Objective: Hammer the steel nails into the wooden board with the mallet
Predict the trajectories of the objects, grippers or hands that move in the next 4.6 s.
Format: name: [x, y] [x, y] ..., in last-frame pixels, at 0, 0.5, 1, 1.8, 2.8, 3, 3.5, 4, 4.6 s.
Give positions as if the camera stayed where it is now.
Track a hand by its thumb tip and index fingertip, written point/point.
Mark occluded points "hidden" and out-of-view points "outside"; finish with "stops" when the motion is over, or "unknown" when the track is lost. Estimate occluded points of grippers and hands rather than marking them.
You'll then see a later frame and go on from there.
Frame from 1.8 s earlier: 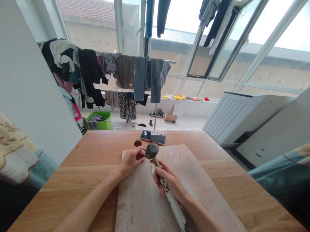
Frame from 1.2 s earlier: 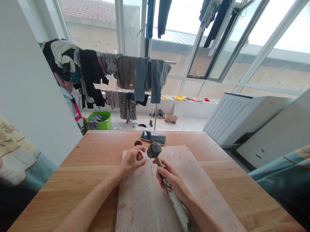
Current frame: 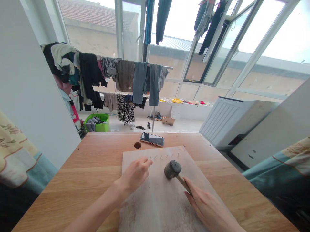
rubber mallet with white handle: [186, 186] [182, 188] [167, 185] [157, 177] [182, 193] stops
pale wooden board: [166, 191] [166, 191] [166, 191] [166, 191] [166, 191] [169, 190] [211, 187] [210, 188] [174, 185]
steel nail: [150, 160] [139, 158] [140, 158] [139, 159] [143, 159] stops
left hand: [145, 169]/[151, 169] [139, 158]/[141, 159] [140, 159]/[142, 156] [139, 161]/[142, 153] [122, 196]/[125, 180] [129, 225]/[137, 197] [193, 224]/[191, 189] [190, 204]/[191, 187] [136, 187]/[141, 182]
right hand: [186, 192]/[180, 178] [181, 196]/[175, 177] [163, 187]/[159, 169] [152, 177]/[147, 160] [194, 195]/[191, 195] [213, 200]/[212, 189] [254, 193]/[250, 185] [253, 191]/[251, 186] [219, 188]/[215, 182]

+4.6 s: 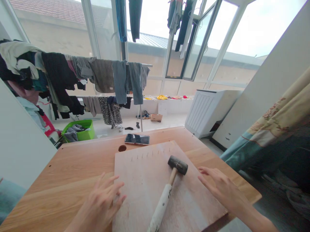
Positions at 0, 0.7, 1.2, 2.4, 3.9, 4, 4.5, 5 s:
rubber mallet with white handle: [168, 189] [168, 189] [168, 189] [168, 189] [168, 189] [168, 189] [163, 192] [112, 162]
pale wooden board: [160, 182] [160, 183] [160, 183] [160, 183] [114, 201] [128, 197] [153, 185] [153, 185]
steel nail: [132, 159] [134, 156] hidden [133, 176] stops
steel nail: [138, 157] [138, 157] [142, 154] [136, 166] stops
steel nail: [158, 152] [158, 152] [158, 152] [152, 171] stops
steel nail: [169, 150] [166, 148] hidden [156, 183] stops
left hand: [121, 195]/[125, 188] [136, 155]/[135, 154] [142, 155]/[144, 155] [122, 182]/[126, 173] [79, 214]/[80, 201] [100, 210]/[99, 196] [164, 214]/[158, 201] [109, 175]/[110, 175]
right hand: [199, 176]/[196, 171] [167, 149]/[161, 147] [160, 151]/[157, 153] [175, 153]/[172, 152] [159, 189]/[154, 178] [170, 186]/[166, 176] [190, 183]/[184, 176] [151, 166]/[147, 165]

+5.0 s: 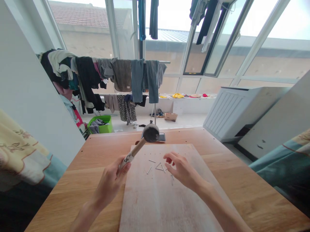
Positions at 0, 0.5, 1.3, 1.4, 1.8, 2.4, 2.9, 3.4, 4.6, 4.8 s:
rubber mallet with white handle: [132, 155] [118, 153] [124, 157] [124, 157] [125, 157] [125, 164] [124, 163] [125, 163] [127, 163] [129, 164]
steel nail: [149, 170] [149, 170] [149, 170] [149, 170] [149, 170] [149, 170] [149, 170] [146, 171] [151, 152] [151, 154]
steel nail: [152, 161] [149, 159] [145, 153] stops
left hand: [130, 166]/[130, 166] [118, 159]/[119, 165] [124, 163]/[124, 168] [124, 163]/[124, 168] [124, 163]/[123, 170] [122, 169]/[122, 173] [123, 168]/[122, 174] [126, 168]/[124, 169] [128, 170]/[127, 172] [129, 171]/[128, 173]
right hand: [167, 164]/[164, 162] [154, 162]/[149, 161] [146, 153]/[145, 153] [146, 154]/[144, 150] [147, 155]/[144, 149] [146, 155]/[144, 144] [146, 156]/[144, 143] [146, 172]/[147, 175] [152, 154]/[148, 151] [152, 155]/[149, 149]

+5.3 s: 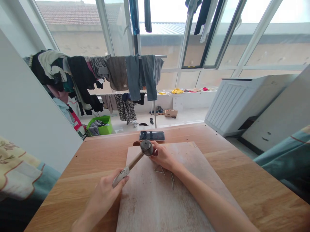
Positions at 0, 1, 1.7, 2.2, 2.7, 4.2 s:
rubber mallet with white handle: [127, 169] [121, 165] [122, 166] [122, 166] [125, 167] [127, 165]
steel nail: [157, 168] [157, 168] [159, 155] [153, 153] stops
steel nail: [159, 171] [159, 171] [159, 171] [159, 171] [159, 171] [161, 152]
left hand: [127, 176]/[128, 176] [122, 172]/[122, 173] [122, 173]/[123, 172] [122, 174]/[123, 172] [125, 174]/[125, 173] [128, 171]/[127, 171]
right hand: [151, 156]/[146, 145] [163, 162]/[155, 160] [166, 157]/[164, 161] [154, 153]/[153, 154] [155, 155]/[153, 149] [163, 153]/[160, 153]

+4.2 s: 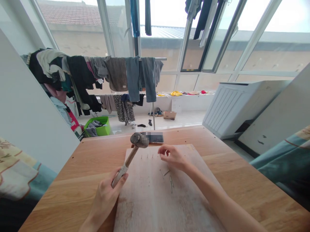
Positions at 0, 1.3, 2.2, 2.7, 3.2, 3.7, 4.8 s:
rubber mallet with white handle: [125, 168] [126, 169] [135, 166] [137, 168] [138, 170] [131, 168] [132, 167]
steel nail: [167, 173] [167, 173] [167, 173] [167, 173] [167, 173] [167, 173] [165, 151]
left hand: [126, 174]/[125, 174] [127, 175]/[126, 173] [136, 173]/[134, 171] [138, 175]/[137, 175] [138, 176]/[138, 173] [132, 176]/[131, 173] [132, 176]/[131, 173]
right hand: [162, 155]/[158, 156] [160, 156]/[155, 150] [159, 156]/[156, 147] [159, 156]/[156, 145] [160, 157]/[155, 146] [168, 170]/[160, 163] [167, 151]/[165, 153]

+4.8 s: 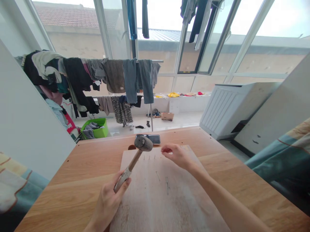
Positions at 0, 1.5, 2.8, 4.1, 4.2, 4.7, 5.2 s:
rubber mallet with white handle: [128, 170] [141, 171] [133, 167] [150, 168] [151, 169] [147, 167] [146, 166]
steel nail: [157, 176] [157, 176] [170, 151] [169, 159] [169, 159] [168, 156] [168, 156]
left hand: [129, 179]/[128, 176] [141, 177]/[142, 175] [134, 174]/[132, 172] [150, 174]/[150, 171] [150, 174]/[150, 171] [149, 173]/[147, 173] [148, 173]/[146, 173]
right hand: [164, 153]/[162, 155] [164, 158]/[160, 150] [171, 153]/[167, 153] [171, 158]/[166, 148] [172, 158]/[166, 146] [172, 158]/[172, 156] [175, 186]/[166, 183]

